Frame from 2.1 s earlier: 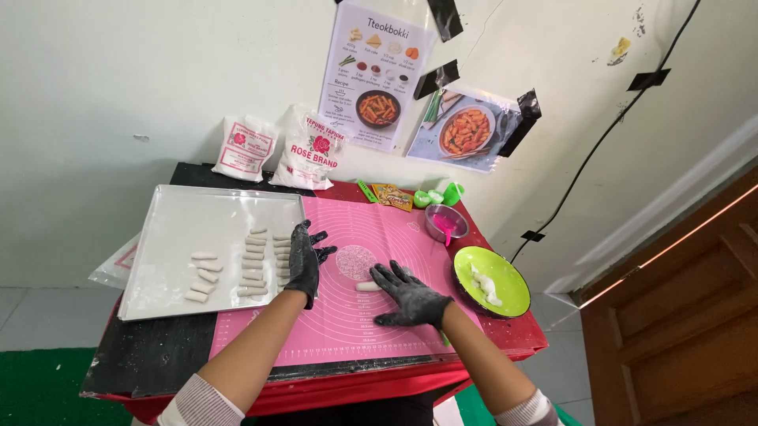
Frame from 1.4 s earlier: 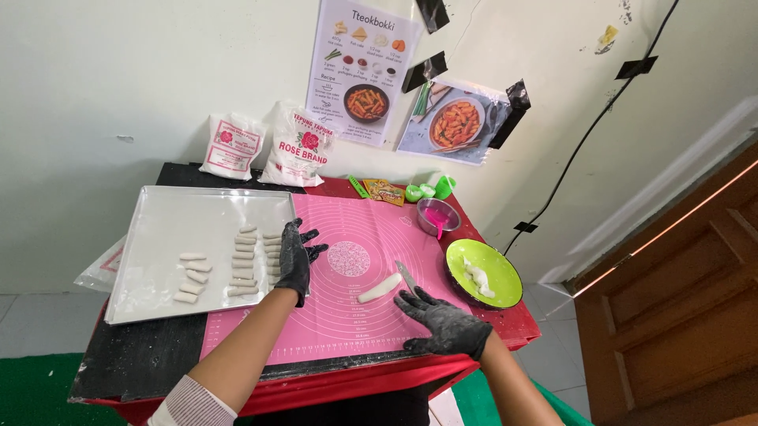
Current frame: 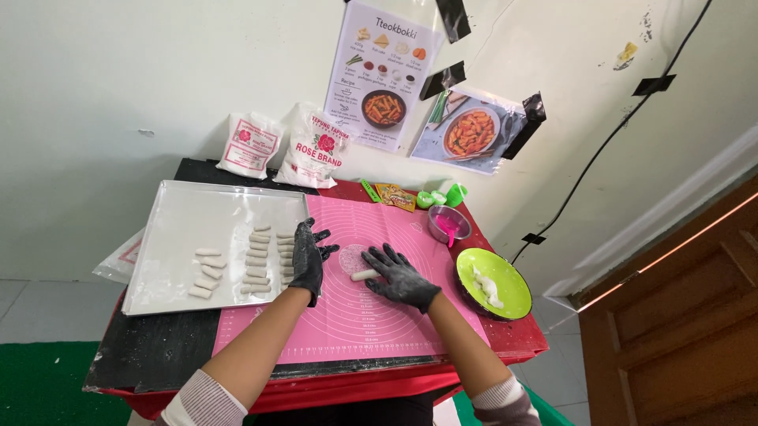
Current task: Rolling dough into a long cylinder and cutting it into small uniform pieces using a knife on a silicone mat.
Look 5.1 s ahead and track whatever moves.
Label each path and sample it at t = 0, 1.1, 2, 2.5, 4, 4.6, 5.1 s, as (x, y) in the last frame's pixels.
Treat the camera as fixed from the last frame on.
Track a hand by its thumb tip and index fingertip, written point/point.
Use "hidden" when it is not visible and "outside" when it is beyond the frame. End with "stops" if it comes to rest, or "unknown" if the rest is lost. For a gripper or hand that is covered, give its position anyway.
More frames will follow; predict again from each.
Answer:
long white dough roll: (372, 273) (388, 277) (387, 278) (386, 278) (383, 278) (369, 273) (367, 267)
green-handled knife: hidden (439, 282) (419, 283) (416, 285) (403, 288) (389, 278) (391, 274)
left hand: (304, 227)/(311, 219) (376, 282)/(372, 269) (373, 285)/(374, 276) (373, 284)/(372, 275) (375, 281)/(372, 266) (380, 281)/(370, 277) (374, 271)/(368, 274)
right hand: (366, 284)/(361, 253) (428, 294)/(431, 280) (407, 298)/(410, 284) (406, 300)/(408, 287) (397, 301)/(400, 290) (389, 299)/(389, 285) (398, 297)/(400, 283)

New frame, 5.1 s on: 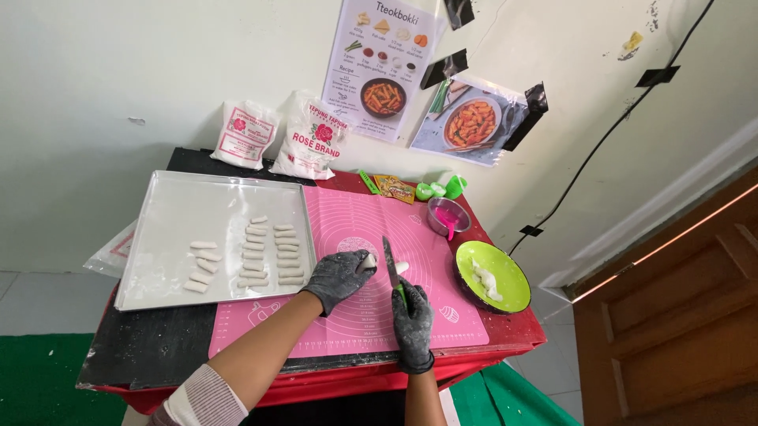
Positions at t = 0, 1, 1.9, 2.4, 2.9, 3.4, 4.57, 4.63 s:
long white dough roll: (366, 263) (345, 297) stops
green-handled knife: (394, 276) (390, 294) stops
left hand: (373, 266)/(366, 269) (363, 247)/(359, 257) (382, 274)/(377, 266) (380, 265)/(375, 267) (368, 260)/(374, 262) (363, 260)/(369, 257) (350, 229)/(363, 228) (351, 231)/(363, 225)
right hand: (397, 292)/(399, 278) (397, 299)/(394, 286) stops

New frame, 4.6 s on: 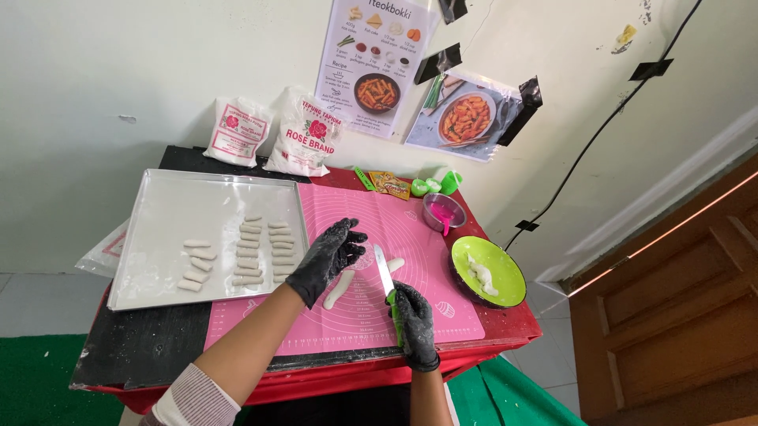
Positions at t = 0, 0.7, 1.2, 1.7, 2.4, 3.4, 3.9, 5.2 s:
left hand: (346, 227)/(358, 222) (358, 253)/(362, 245) (367, 244)/(368, 269) (358, 232)/(374, 250) (361, 249)/(373, 248) (339, 242)/(334, 256) (340, 243)/(342, 251) (339, 247)/(346, 235)

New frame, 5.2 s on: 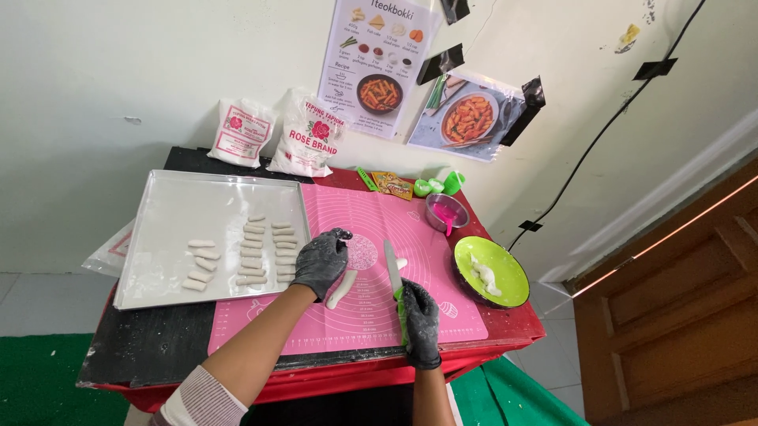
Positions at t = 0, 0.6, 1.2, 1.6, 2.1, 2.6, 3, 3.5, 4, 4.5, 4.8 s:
green-handled knife: (398, 290) (425, 280) (404, 265) stops
left hand: (343, 246)/(350, 235) (349, 244)/(354, 238) (352, 247)/(356, 239) (351, 248)/(355, 242) (353, 246)/(349, 242) (356, 247)/(352, 244) (356, 251)/(352, 249) (352, 252)/(353, 249) (358, 248)/(354, 245) stops
right hand: (405, 290)/(401, 282) (440, 279)/(441, 273) (392, 303)/(400, 268) (375, 281)/(381, 249) (343, 229)/(347, 211) (363, 253)/(365, 230) (395, 299)/(398, 265) (405, 313)/(405, 273) (362, 262)/(369, 234) (352, 237)/(353, 221) (369, 263)/(371, 239)

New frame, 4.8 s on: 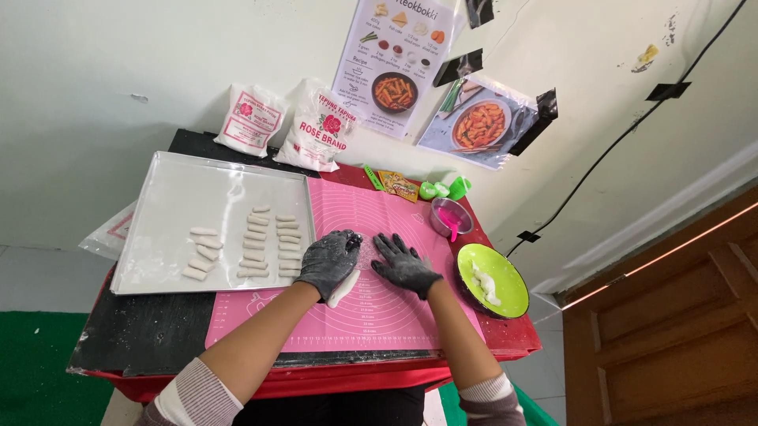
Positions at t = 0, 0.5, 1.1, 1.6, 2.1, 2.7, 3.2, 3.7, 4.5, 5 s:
left hand: (362, 244)/(357, 243) (363, 245)/(353, 245) (368, 245)/(362, 247) (368, 243)/(360, 255) (363, 247)/(354, 260) (365, 249)/(354, 260) (368, 251)/(358, 259) (367, 252)/(355, 263) (370, 249)/(358, 257) (366, 248)/(358, 257)
right hand: (371, 264)/(374, 239) (400, 299)/(403, 266) (361, 259)/(366, 231) (362, 251)/(362, 228) (405, 298)/(406, 267) (381, 275)/(383, 246) (359, 248)/(354, 224) (378, 282)/(382, 246) (374, 281)/(378, 245) (351, 242)/(354, 218)

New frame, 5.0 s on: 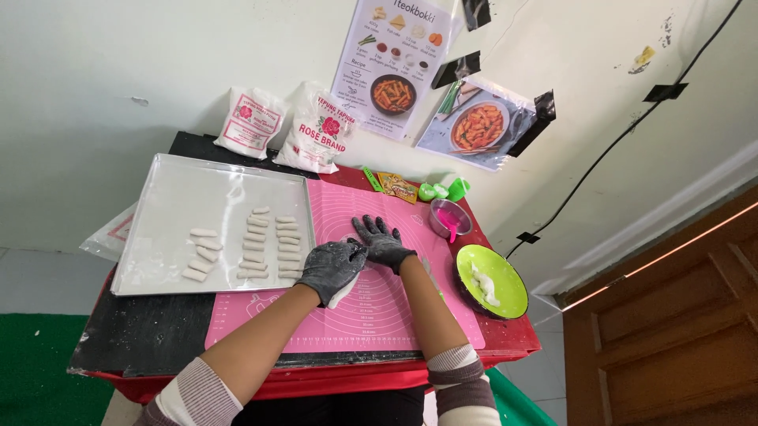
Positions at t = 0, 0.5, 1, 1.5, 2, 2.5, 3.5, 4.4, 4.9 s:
short white dough piece: hidden (390, 264) (404, 274) (402, 272) (400, 270) (398, 268) hidden hidden (401, 270)
right hand: (349, 244)/(352, 221) (377, 278)/(378, 245) (403, 305)/(404, 267) (360, 252)/(363, 228) (345, 239)/(351, 216) (389, 278)/(397, 250) (362, 246)/(368, 225) (398, 260)/(411, 238) (392, 238)/(409, 227)

